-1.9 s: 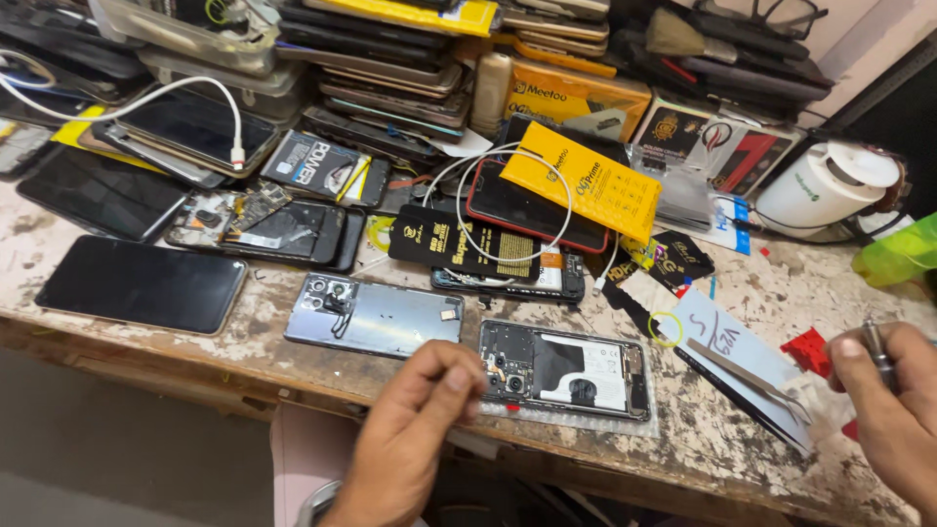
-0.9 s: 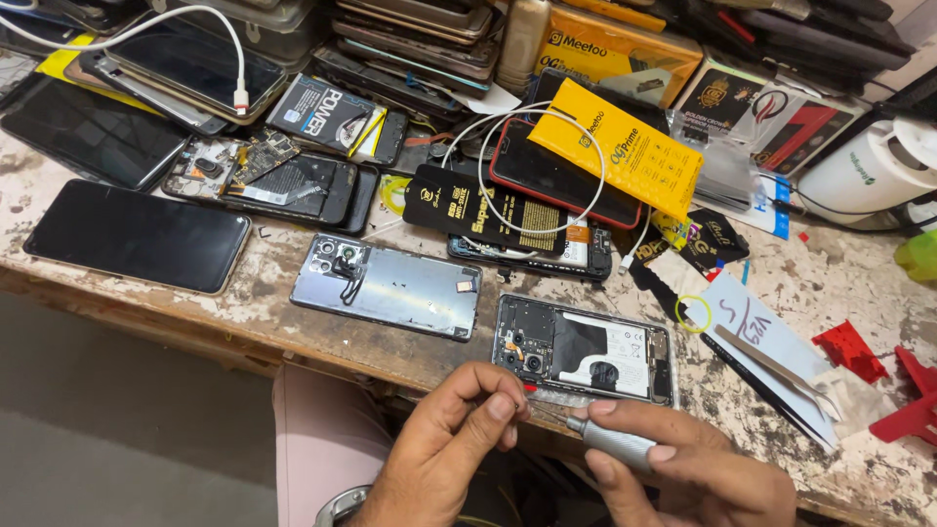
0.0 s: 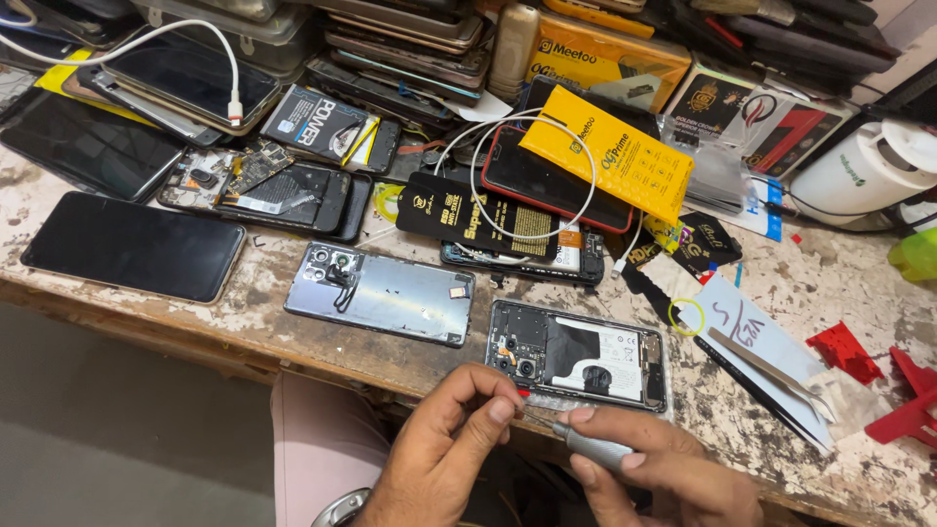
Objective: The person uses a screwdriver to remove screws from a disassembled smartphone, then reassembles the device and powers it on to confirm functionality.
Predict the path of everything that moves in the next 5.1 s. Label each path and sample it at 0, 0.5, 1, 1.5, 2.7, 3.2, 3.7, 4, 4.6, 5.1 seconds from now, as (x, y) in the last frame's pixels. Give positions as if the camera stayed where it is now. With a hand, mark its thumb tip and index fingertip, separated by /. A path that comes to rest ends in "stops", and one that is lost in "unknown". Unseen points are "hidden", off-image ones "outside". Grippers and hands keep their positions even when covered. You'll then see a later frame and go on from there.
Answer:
small silver screwdriver: (594, 446) (596, 440) (654, 375) (603, 357) (543, 346) (523, 348) (518, 338) (508, 328) (492, 329) (480, 329)
left hand: (506, 407)/(518, 409) (506, 400)/(526, 405) (480, 382)/(464, 337) (511, 396)/(478, 312) (491, 389)/(471, 284) stops
right hand: (582, 457)/(644, 447) (582, 452)/(639, 440) (654, 388)/(711, 375) (604, 377)/(644, 353) (551, 366)/(568, 340) (528, 370)/(536, 340) (523, 358)/(541, 322) (526, 342)/(548, 316) (505, 343)/(535, 321) (494, 360)/(482, 322)

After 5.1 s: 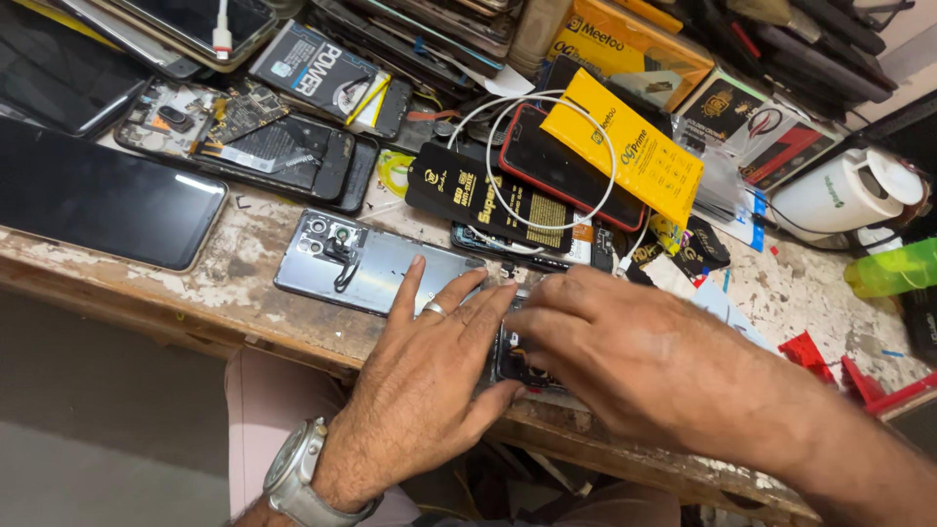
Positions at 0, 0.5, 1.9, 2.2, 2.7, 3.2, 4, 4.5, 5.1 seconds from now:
small silver screwdriver: (520, 334) (525, 339) (614, 351) (614, 360) (617, 359) (670, 376) (693, 391) (689, 388) (702, 395)
left hand: (510, 391)/(502, 281) (509, 394)/(497, 285) (399, 284)/(397, 279) (401, 284)/(390, 271) (380, 240)/(358, 220) (517, 312)/(524, 276) (598, 332)/(589, 294) (606, 337)/(618, 300) (601, 338)/(613, 325)
right hand: (536, 369)/(522, 325) (541, 365)/(521, 329) (605, 366)/(611, 327) (605, 374)/(608, 337) (606, 375)/(611, 342) (664, 393)/(704, 380) (668, 403)/(713, 403) (668, 402)/(712, 404) (686, 407)/(729, 411)

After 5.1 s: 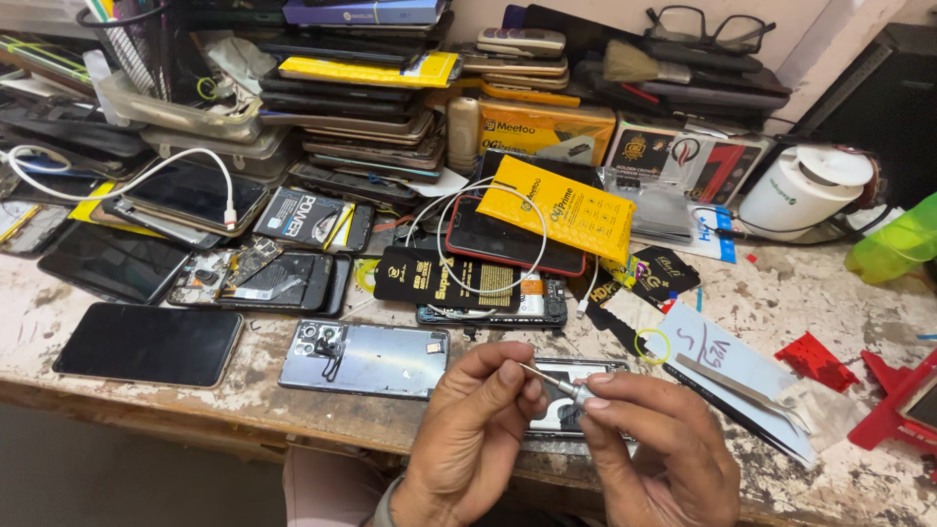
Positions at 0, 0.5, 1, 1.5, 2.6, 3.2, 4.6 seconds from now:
small silver screwdriver: (584, 395) (581, 399) (583, 400) (586, 396) (595, 387) (629, 334) (687, 323)
left hand: (509, 368)/(523, 355) (505, 371)/(524, 355) (506, 372)/(520, 353) (516, 375)/(531, 351) (507, 371)/(521, 325) (537, 495)/(508, 446) (512, 484)/(492, 429)
right hand: (580, 410)/(601, 403) (580, 417)/(598, 408) (578, 419)/(597, 409) (584, 414)/(599, 406) (598, 406)/(616, 394) (626, 359)/(617, 332) (688, 322)/(688, 312)

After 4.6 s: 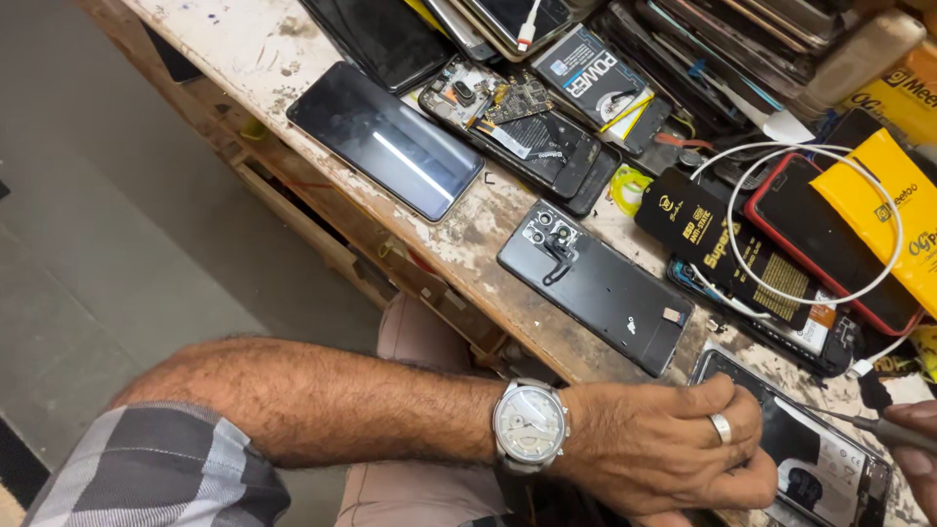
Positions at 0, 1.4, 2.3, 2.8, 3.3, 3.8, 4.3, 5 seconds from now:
small silver screwdriver: (893, 432) (837, 429) (815, 414) (821, 408) (804, 400) (816, 398) (872, 404) (690, 319)
left hand: (709, 523)/(734, 463) outside/(724, 440) outside/(734, 437) outside/(733, 437) outside/(732, 436) outside/(731, 436) outside/(744, 445) (557, 423)/(546, 398)
right hand: (897, 433)/(905, 423) (843, 463)/(850, 427) (846, 439)/(892, 435) (830, 422)/(875, 427) (816, 420)/(870, 425) (821, 435)/(824, 395) (847, 415)/(857, 380) (674, 329)/(681, 303)

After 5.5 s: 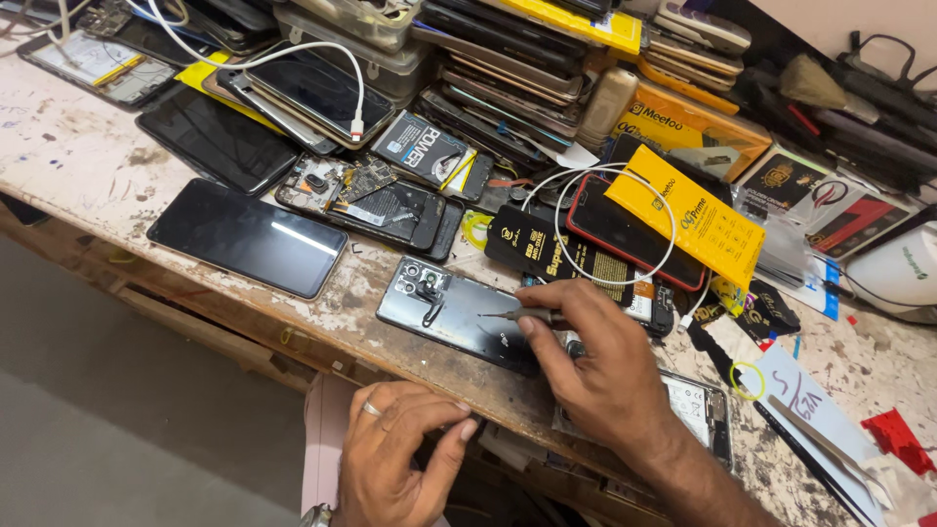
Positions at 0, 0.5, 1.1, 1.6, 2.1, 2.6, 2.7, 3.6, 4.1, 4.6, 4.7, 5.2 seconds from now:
small silver screwdriver: (531, 313) (532, 305) (526, 306) (591, 404) (643, 438) (649, 445) (645, 445) (759, 425) (673, 421) (656, 413) (659, 414) (643, 415)
left hand: (465, 423)/(455, 412) (464, 419)/(456, 409) (460, 420)/(450, 407) (502, 388)/(510, 373) (536, 391)/(556, 391) (553, 391)/(571, 390) (553, 392)/(571, 390) (562, 400)/(570, 366) (581, 430)/(569, 361) (587, 433)/(565, 330) (581, 425)/(565, 326) (569, 420)/(563, 328)
right hand: (526, 324)/(527, 301) (522, 316)/(522, 293) (516, 317)/(517, 292) (586, 419)/(603, 391) (641, 452)/(663, 436) (636, 453)/(667, 449) (630, 457)/(661, 452) (750, 443)/(786, 415) (678, 452)/(682, 404) (664, 446)/(657, 393) (671, 446)/(662, 395) (663, 455)/(643, 401)

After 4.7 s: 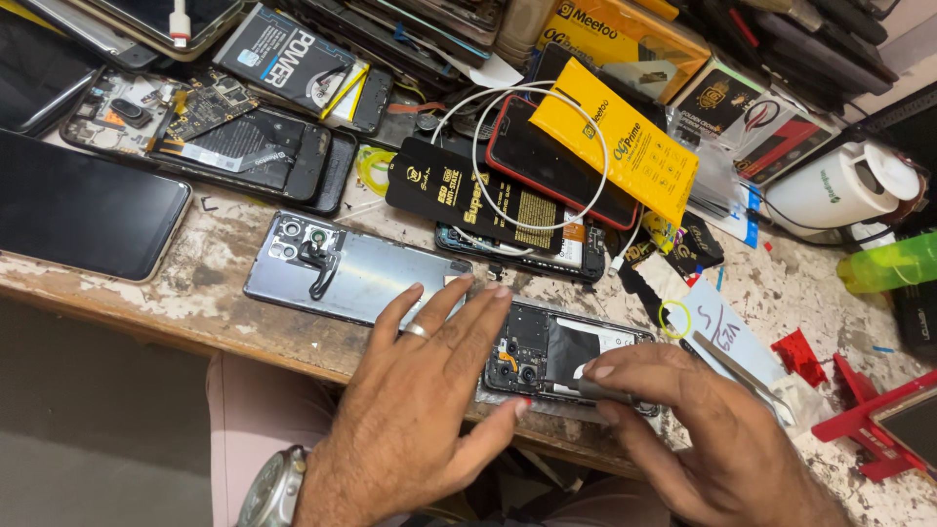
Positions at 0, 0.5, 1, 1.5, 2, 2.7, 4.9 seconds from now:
small silver screwdriver: (600, 389) (582, 391) (559, 392) (562, 389) (548, 376) (541, 387) hidden
left hand: (512, 409)/(491, 294) (498, 401)/(489, 293) stops
right hand: (613, 421)/(605, 372) (603, 433)/(583, 379) (580, 432)/(565, 388) (593, 418)/(617, 399) (562, 415)/(550, 370) (555, 401)/(548, 361) outside

